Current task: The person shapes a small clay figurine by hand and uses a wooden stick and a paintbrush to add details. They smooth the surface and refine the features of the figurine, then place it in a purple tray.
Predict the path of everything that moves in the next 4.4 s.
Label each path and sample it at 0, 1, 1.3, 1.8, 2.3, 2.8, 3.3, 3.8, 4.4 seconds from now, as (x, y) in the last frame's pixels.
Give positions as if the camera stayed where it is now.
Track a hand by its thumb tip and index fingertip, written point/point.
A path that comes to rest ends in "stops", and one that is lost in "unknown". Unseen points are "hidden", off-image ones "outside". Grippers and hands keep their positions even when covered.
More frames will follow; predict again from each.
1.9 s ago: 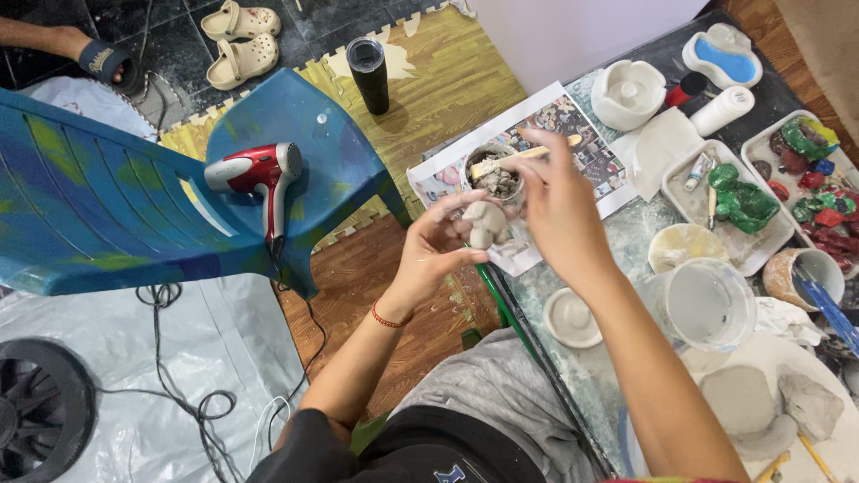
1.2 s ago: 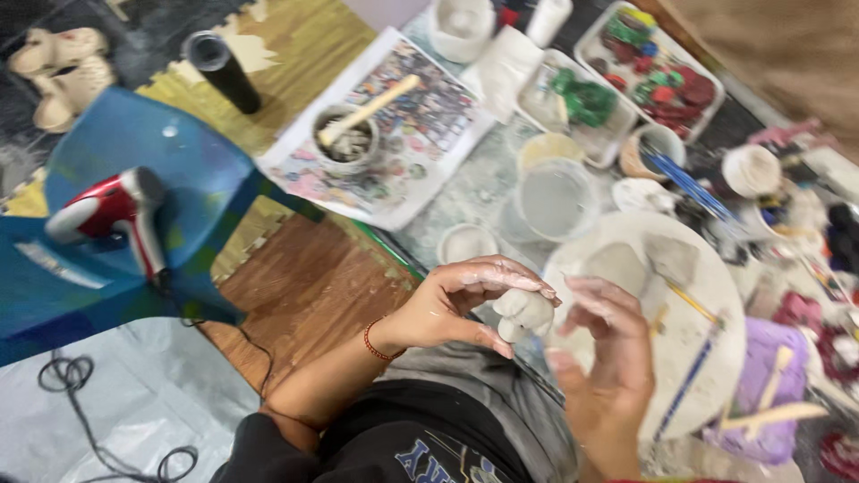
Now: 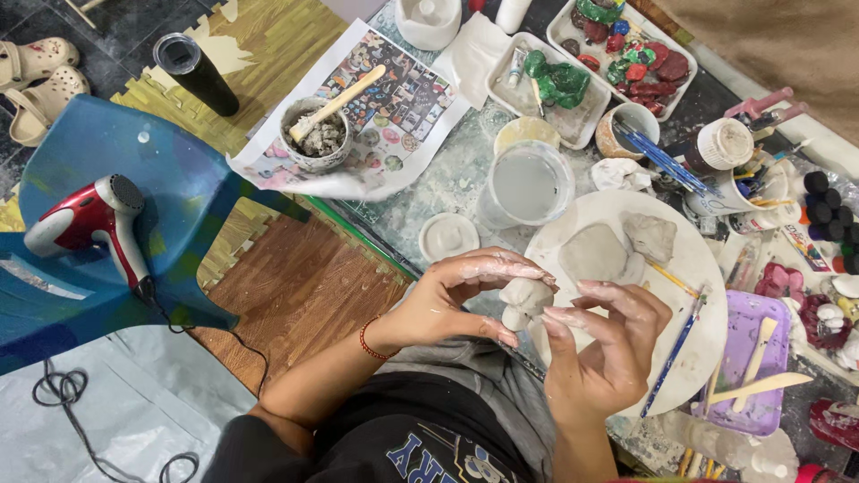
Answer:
small gray clay figurine: (525, 301) (418, 247) (297, 176) (340, 208) (531, 326) (634, 429) (633, 417) (612, 387) (592, 346)
blue-handled paintbrush: (672, 353) (672, 353) (672, 353) (672, 353) (672, 353) (672, 353) (672, 353) (769, 387) outside
left hand: (509, 348)/(538, 274) (423, 289)/(417, 221) (319, 212)/(285, 151) (350, 249)/(335, 179) (516, 370)/(545, 305) (610, 465)/(654, 419) (609, 450)/(655, 403) (589, 422)/(630, 371) (579, 385)/(604, 317)
right hand: (540, 309)/(556, 309) (434, 183)/(440, 176) (317, 123)/(326, 108) (355, 151)/(339, 115) (598, 291)/(610, 250) (655, 361)/(679, 349) (658, 364)/(680, 377) (636, 379)/(658, 398) (695, 391)/(710, 374)

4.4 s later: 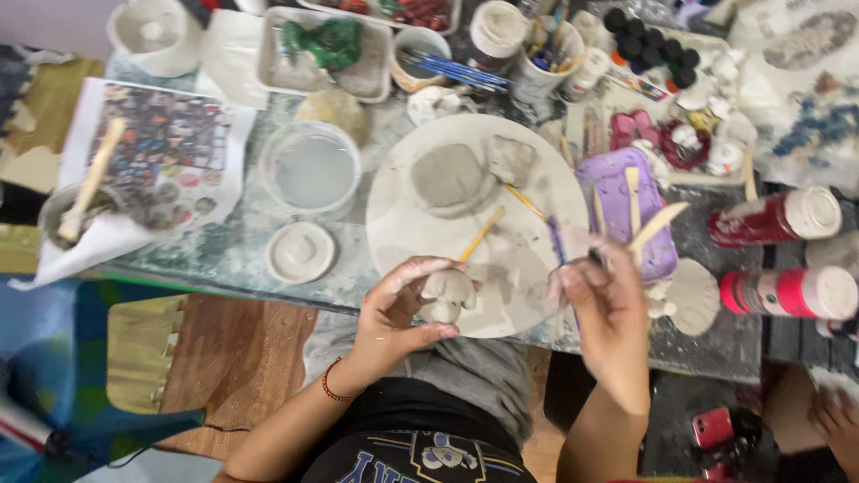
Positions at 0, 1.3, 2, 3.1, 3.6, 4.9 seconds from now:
small gray clay figurine: (448, 294) (525, 337) (538, 354) (543, 366) (545, 372) (551, 359)
blue-handled paintbrush: (560, 255) (657, 341) (685, 386) (691, 380) (717, 384) (608, 449)
left hand: (455, 336)/(446, 261) (510, 374)/(531, 312) (518, 385)/(543, 328) (522, 397)/(556, 343) (525, 404)/(559, 353) (537, 389)/(566, 344)
right hand: (569, 278)/(575, 254) (685, 338)/(660, 343) (706, 393)/(698, 382) (704, 384)/(683, 380) (738, 389)/(711, 384) (587, 454)/(615, 472)

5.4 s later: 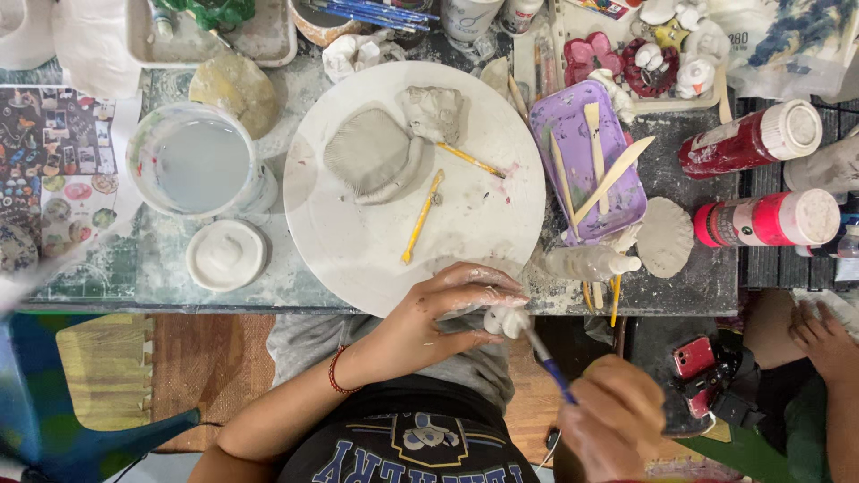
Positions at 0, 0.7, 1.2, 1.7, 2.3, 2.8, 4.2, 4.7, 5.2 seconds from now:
blue-handled paintbrush: (561, 385) (572, 406) (660, 387) (626, 393) (587, 390) (635, 384) (590, 394) (602, 400) (619, 398)
left hand: (491, 349)/(518, 303) (493, 344)/(516, 297) (495, 352)/(512, 283) (490, 355)/(514, 289) (499, 352)/(514, 293) (503, 353)/(515, 275) (503, 352)/(517, 276) (505, 359)/(519, 278) (512, 365)/(522, 278)
right hand: (553, 397)/(582, 409) (564, 407)/(585, 415) (677, 398)/(657, 368) (628, 392)/(626, 373) (592, 387)/(612, 390) (656, 406)/(649, 382) (607, 411)/(621, 399) (629, 423)/(630, 398) (628, 406)/(625, 384)

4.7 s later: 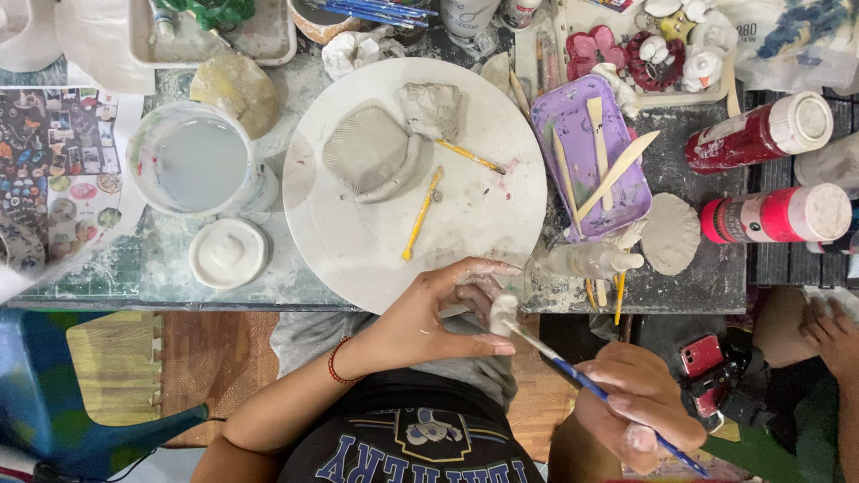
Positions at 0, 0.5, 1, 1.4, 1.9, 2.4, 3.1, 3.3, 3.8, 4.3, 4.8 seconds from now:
small gray clay figurine: (503, 314) (510, 318) (512, 317) (521, 309) (526, 312) (526, 311) (514, 316) (511, 318) (514, 313) (520, 306) (524, 306)
blue-handled paintbrush: (604, 397) (622, 396) (621, 390) (577, 402) (648, 396) (655, 401) (648, 386) (666, 374) (599, 407) (564, 407) (577, 419)
left hand: (507, 356)/(521, 274) (513, 362)/(525, 274) (516, 362)/(524, 271) (523, 348)/(521, 263) (527, 352)/(530, 265) (525, 355)/(530, 265) (509, 356)/(528, 266) (504, 358)/(528, 272) (507, 354)/(525, 269) (516, 341)/(523, 257) (518, 347)/(519, 274)
right hand: (631, 421)/(633, 396) (631, 404)/(628, 382) (616, 403)/(611, 387) (588, 429)/(580, 402) (658, 397)/(643, 378) (685, 440)/(661, 386) (671, 393)/(647, 367) (684, 357)/(658, 340) (614, 433)/(619, 422) (555, 402)/(569, 419) (568, 417)/(591, 429)

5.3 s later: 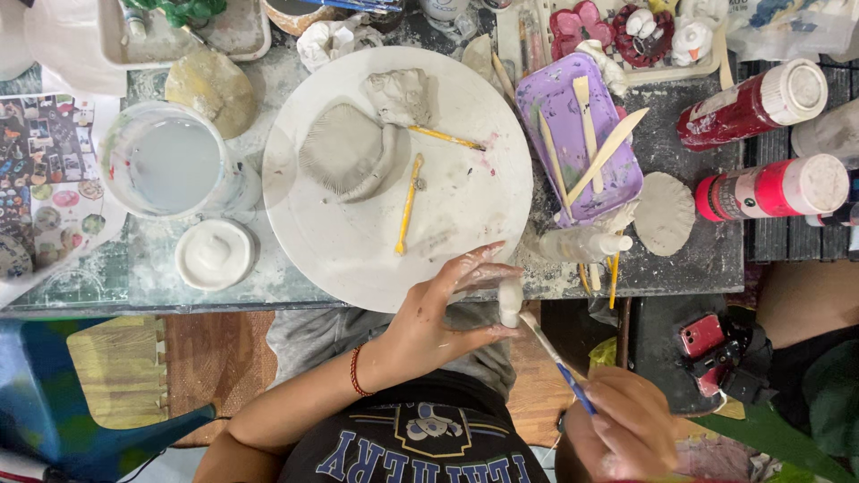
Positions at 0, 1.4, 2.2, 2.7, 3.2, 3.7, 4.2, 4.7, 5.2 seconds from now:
blue-handled paintbrush: (584, 400) (553, 388) (568, 401) (643, 362) (654, 393) (620, 398) (623, 392) (601, 395) (569, 384)
left hand: (510, 339)/(499, 244) (513, 329)/(499, 250) (512, 336)/(491, 253) (513, 353)/(501, 264) (511, 354)/(499, 258) (501, 350)/(506, 252) (497, 341)/(507, 254) (490, 333)/(504, 243) (502, 338)/(508, 265)
right hand: (564, 400)/(590, 409) (550, 385)/(566, 401) (569, 415)/(586, 420) (671, 365)/(647, 350) (690, 424)/(670, 390) (655, 411)/(641, 394) (654, 405)/(639, 386) (631, 406)/(617, 380) (596, 424)/(589, 389)

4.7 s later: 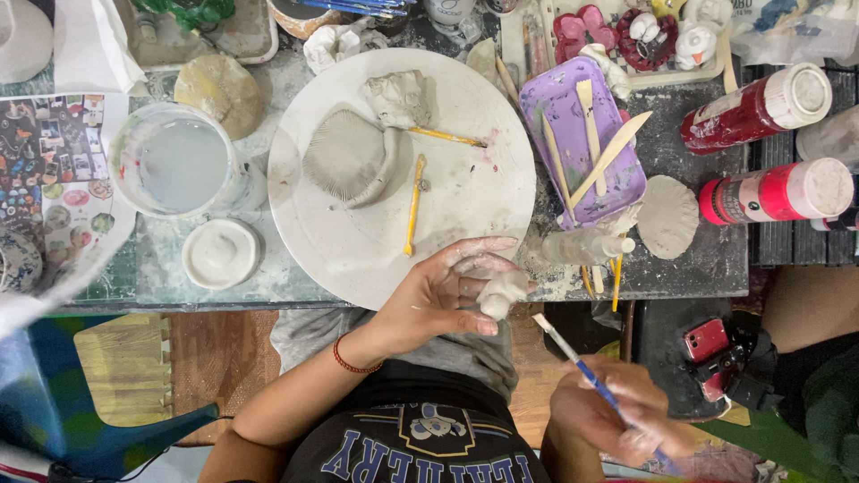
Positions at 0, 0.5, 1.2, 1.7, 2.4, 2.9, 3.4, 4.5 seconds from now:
small gray clay figurine: (501, 295) (504, 294) (493, 299) (486, 299) (481, 326) (467, 327) (471, 327) (473, 306)
blue-handled paintbrush: (607, 396) (574, 385) (592, 398) (608, 396) (607, 407) (629, 404) (589, 340) (558, 292)
left hand: (494, 332)/(508, 243) (506, 338)/(512, 264) (501, 347)/(484, 266) (498, 344)/(473, 269) (489, 360)/(475, 289) (485, 343)/(505, 276) (492, 345)/(482, 252) (437, 214)/(541, 213)
right hand: (637, 408)/(623, 382) (600, 425)/(593, 390) (620, 423)/(598, 394) (651, 437)/(627, 389) (644, 436)/(623, 396) (678, 438)/(654, 396) (480, 371)/(562, 351) (468, 332)/(529, 312)

